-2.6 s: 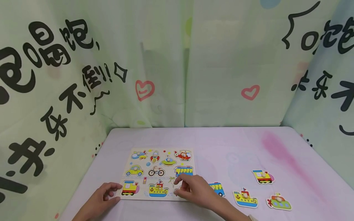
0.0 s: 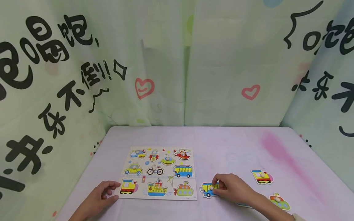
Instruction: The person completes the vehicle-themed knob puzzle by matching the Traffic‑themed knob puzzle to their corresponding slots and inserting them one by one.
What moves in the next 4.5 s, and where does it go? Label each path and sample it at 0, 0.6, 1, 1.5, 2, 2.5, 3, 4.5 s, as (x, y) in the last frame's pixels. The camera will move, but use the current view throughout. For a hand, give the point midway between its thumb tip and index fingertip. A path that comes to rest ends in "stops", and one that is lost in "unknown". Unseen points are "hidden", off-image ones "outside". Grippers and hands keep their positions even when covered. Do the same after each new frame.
blue bus puzzle piece: (211, 190) (211, 190) (211, 188) (207, 183) (196, 179) (187, 174) (183, 171) (183, 171)
right hand: (216, 188) (214, 188) (214, 185) (209, 180) (200, 177) (192, 172) (188, 169) (192, 168)

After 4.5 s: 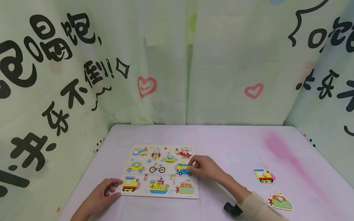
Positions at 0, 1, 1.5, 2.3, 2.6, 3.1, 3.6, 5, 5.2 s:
right hand: (194, 167) (215, 167) (224, 171) (239, 173) (247, 173) (256, 172) (260, 172) (265, 168) (261, 168)

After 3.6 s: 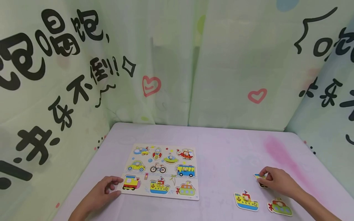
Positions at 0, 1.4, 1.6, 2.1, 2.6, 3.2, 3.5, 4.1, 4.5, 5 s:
red and yellow train puzzle piece: (265, 180) (267, 176) (262, 175) (243, 177) (221, 182) (200, 187) (187, 185) (170, 184) (158, 186) (144, 183)
right hand: (261, 176) (266, 173) (261, 172) (242, 174) (221, 178) (201, 184) (189, 183) (172, 182) (160, 184) (147, 181)

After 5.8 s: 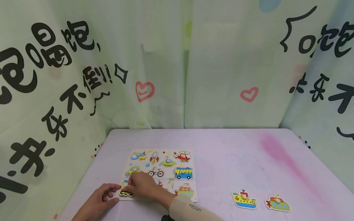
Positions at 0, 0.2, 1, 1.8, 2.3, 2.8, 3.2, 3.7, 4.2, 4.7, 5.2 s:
right hand: (133, 186) (132, 187) (134, 186) (144, 195) (158, 195) (177, 198) (184, 201) (203, 193) (218, 190) (234, 190) (242, 195)

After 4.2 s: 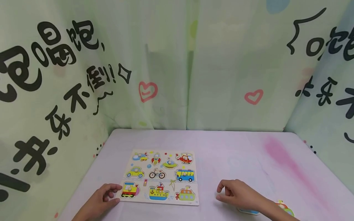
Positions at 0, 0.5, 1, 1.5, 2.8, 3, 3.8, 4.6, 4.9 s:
yellow and blue ship puzzle piece: (248, 207) (248, 207) (247, 205) (246, 204) (211, 193) (203, 194) (175, 192) (159, 193) (158, 192)
right hand: (221, 194) (236, 194) (245, 199) (246, 198) (212, 186) (204, 187) (177, 188) (161, 189) (159, 189)

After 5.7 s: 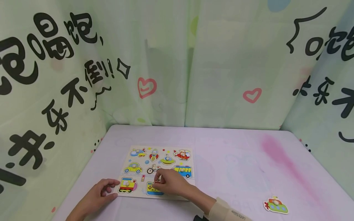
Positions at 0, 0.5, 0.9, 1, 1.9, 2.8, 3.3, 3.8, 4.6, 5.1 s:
green submarine puzzle piece: (277, 207) (277, 207) (277, 207) (277, 207) (277, 207) (277, 207) (277, 207) (275, 205) (274, 204) (262, 195)
right hand: (159, 183) (169, 189) (181, 199) (183, 200) (228, 190) (255, 192) (265, 197) (267, 198) (273, 197) (262, 190)

